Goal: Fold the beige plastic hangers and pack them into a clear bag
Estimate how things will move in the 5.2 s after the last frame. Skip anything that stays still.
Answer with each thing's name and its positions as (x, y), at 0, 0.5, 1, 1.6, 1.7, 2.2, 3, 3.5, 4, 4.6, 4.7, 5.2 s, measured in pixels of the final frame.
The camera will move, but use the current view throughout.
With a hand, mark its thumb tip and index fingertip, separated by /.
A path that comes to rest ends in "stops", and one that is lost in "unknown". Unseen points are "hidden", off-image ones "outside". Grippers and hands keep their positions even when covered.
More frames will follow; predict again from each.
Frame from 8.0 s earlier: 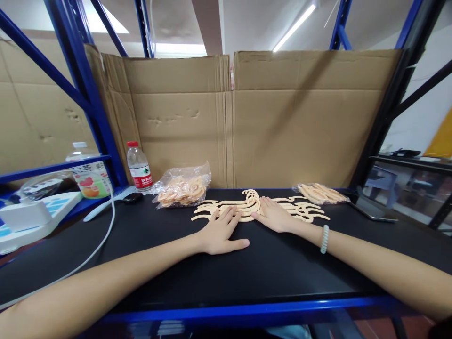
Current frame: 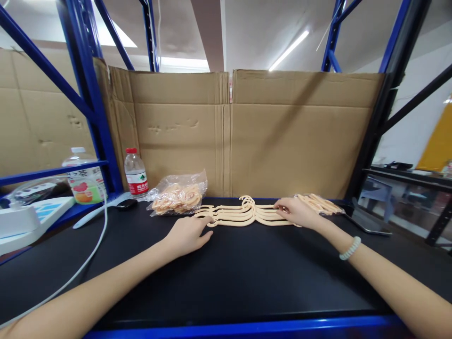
beige folding plastic hanger: (254, 218) (254, 218) (254, 218) (254, 219) (254, 218) (253, 212) (257, 191) (246, 202) (242, 203) (250, 205) (248, 203) (242, 202)
left hand: (210, 229)/(211, 221) (206, 229)/(208, 224) (207, 231)/(208, 228) (215, 238)/(218, 234) (215, 239)/(219, 234) (215, 236)/(220, 233) (218, 221)/(214, 216) (221, 228)/(215, 205) (218, 221)/(220, 213) (218, 221)/(218, 218) (217, 219)/(216, 216) (215, 215)/(214, 214)
right hand: (280, 207)/(277, 209) (283, 217)/(283, 220) (281, 222)/(281, 224) (280, 223)/(280, 227) (280, 223)/(280, 227) (280, 218)/(281, 221) (281, 204)/(281, 207) (276, 213)/(274, 214) (276, 209)/(272, 208) (280, 203)/(275, 204) (279, 205)/(274, 206) (273, 209)/(274, 203)

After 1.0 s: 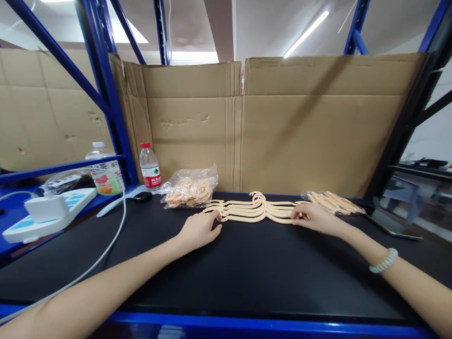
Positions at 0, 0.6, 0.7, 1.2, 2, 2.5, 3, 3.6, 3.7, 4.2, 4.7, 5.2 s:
beige folding plastic hanger: (266, 215) (266, 218) (265, 217) (265, 211) (271, 189) (259, 200) (255, 202) (263, 204) (261, 201) (255, 200) (261, 231) (257, 242)
left hand: (218, 227)/(219, 224) (226, 235)/(228, 231) (226, 235)/(229, 231) (226, 233)/(230, 230) (229, 218)/(225, 213) (233, 225)/(226, 202) (230, 219)/(231, 210) (230, 218)/(229, 215) (229, 216)/(227, 213) (227, 212)/(226, 211) (234, 213)/(228, 218) (245, 223)/(242, 226)
right hand: (294, 222)/(294, 225) (293, 223)/(292, 227) (293, 223)/(293, 227) (293, 218)/(294, 222) (296, 204)/(295, 206) (290, 213)/(287, 213) (291, 208)/(286, 207) (295, 202)/(289, 203) (294, 204)/(288, 206) (287, 209)/(289, 203) (284, 206)/(279, 204) (260, 237)/(253, 235)

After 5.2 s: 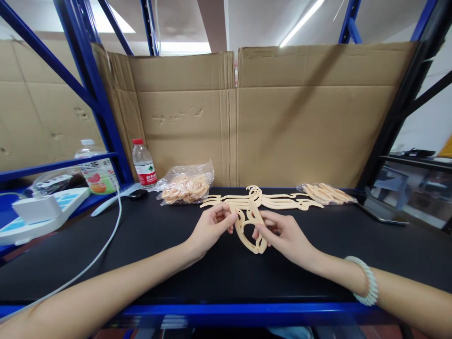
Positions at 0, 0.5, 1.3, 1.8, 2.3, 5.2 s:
beige folding plastic hanger: (252, 232) (251, 235) (246, 243) (245, 238) (244, 234) (240, 232)
left hand: (240, 214)/(238, 217) (244, 216)/(241, 217) (241, 231)/(243, 223) (245, 261)/(251, 237) (243, 255)/(249, 235) (228, 198)/(228, 195)
right hand: (255, 227)/(248, 225) (252, 224)/(250, 213) (258, 231)/(247, 226) (259, 247)/(252, 244) (259, 246)/(248, 239) (280, 208)/(272, 204)

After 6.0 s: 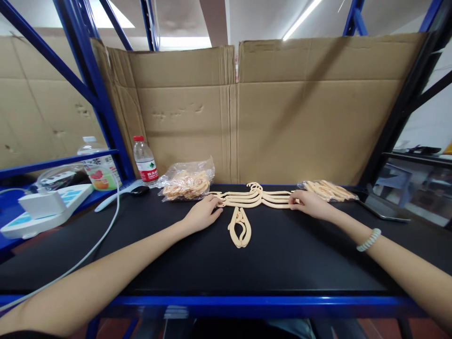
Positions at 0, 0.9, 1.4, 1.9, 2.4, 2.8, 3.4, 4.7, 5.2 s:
beige folding plastic hanger: (261, 201) (255, 187) (254, 188) (255, 189) (255, 187) (255, 186) (258, 185) (259, 227) (259, 231)
left hand: (221, 209)/(223, 207) (228, 209)/(225, 198) (226, 206)/(229, 196) (226, 202)/(225, 194) (223, 200)/(222, 193) (222, 200)/(222, 194) (222, 201)/(222, 195) (245, 212)/(241, 201) (248, 213)/(242, 207)
right hand: (292, 205)/(291, 207) (290, 191)/(289, 193) (290, 190)/(287, 192) (290, 190)/(284, 193) (291, 189)/(283, 192) (291, 192)/(281, 195) (294, 188)/(285, 191) (264, 213)/(252, 200) (259, 220)/(249, 204)

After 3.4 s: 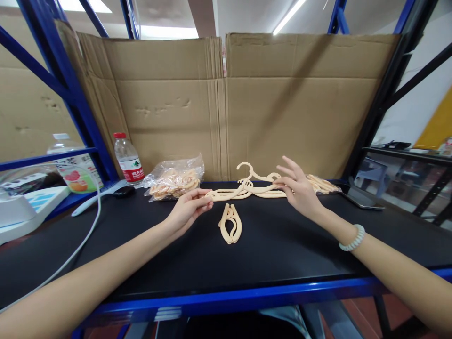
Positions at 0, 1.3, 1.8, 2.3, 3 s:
beige folding plastic hanger: (248, 182) (249, 223) (249, 227) (249, 235) (254, 222)
left hand: (211, 199)/(211, 193) (234, 209)/(231, 198) (237, 210)/(231, 204) (241, 214)/(235, 207) (234, 225)/(242, 212)
right hand: (282, 183)/(273, 186) (252, 209)/(242, 196) (248, 216)/(238, 201) (246, 219)/(241, 201) (257, 207)/(256, 199)

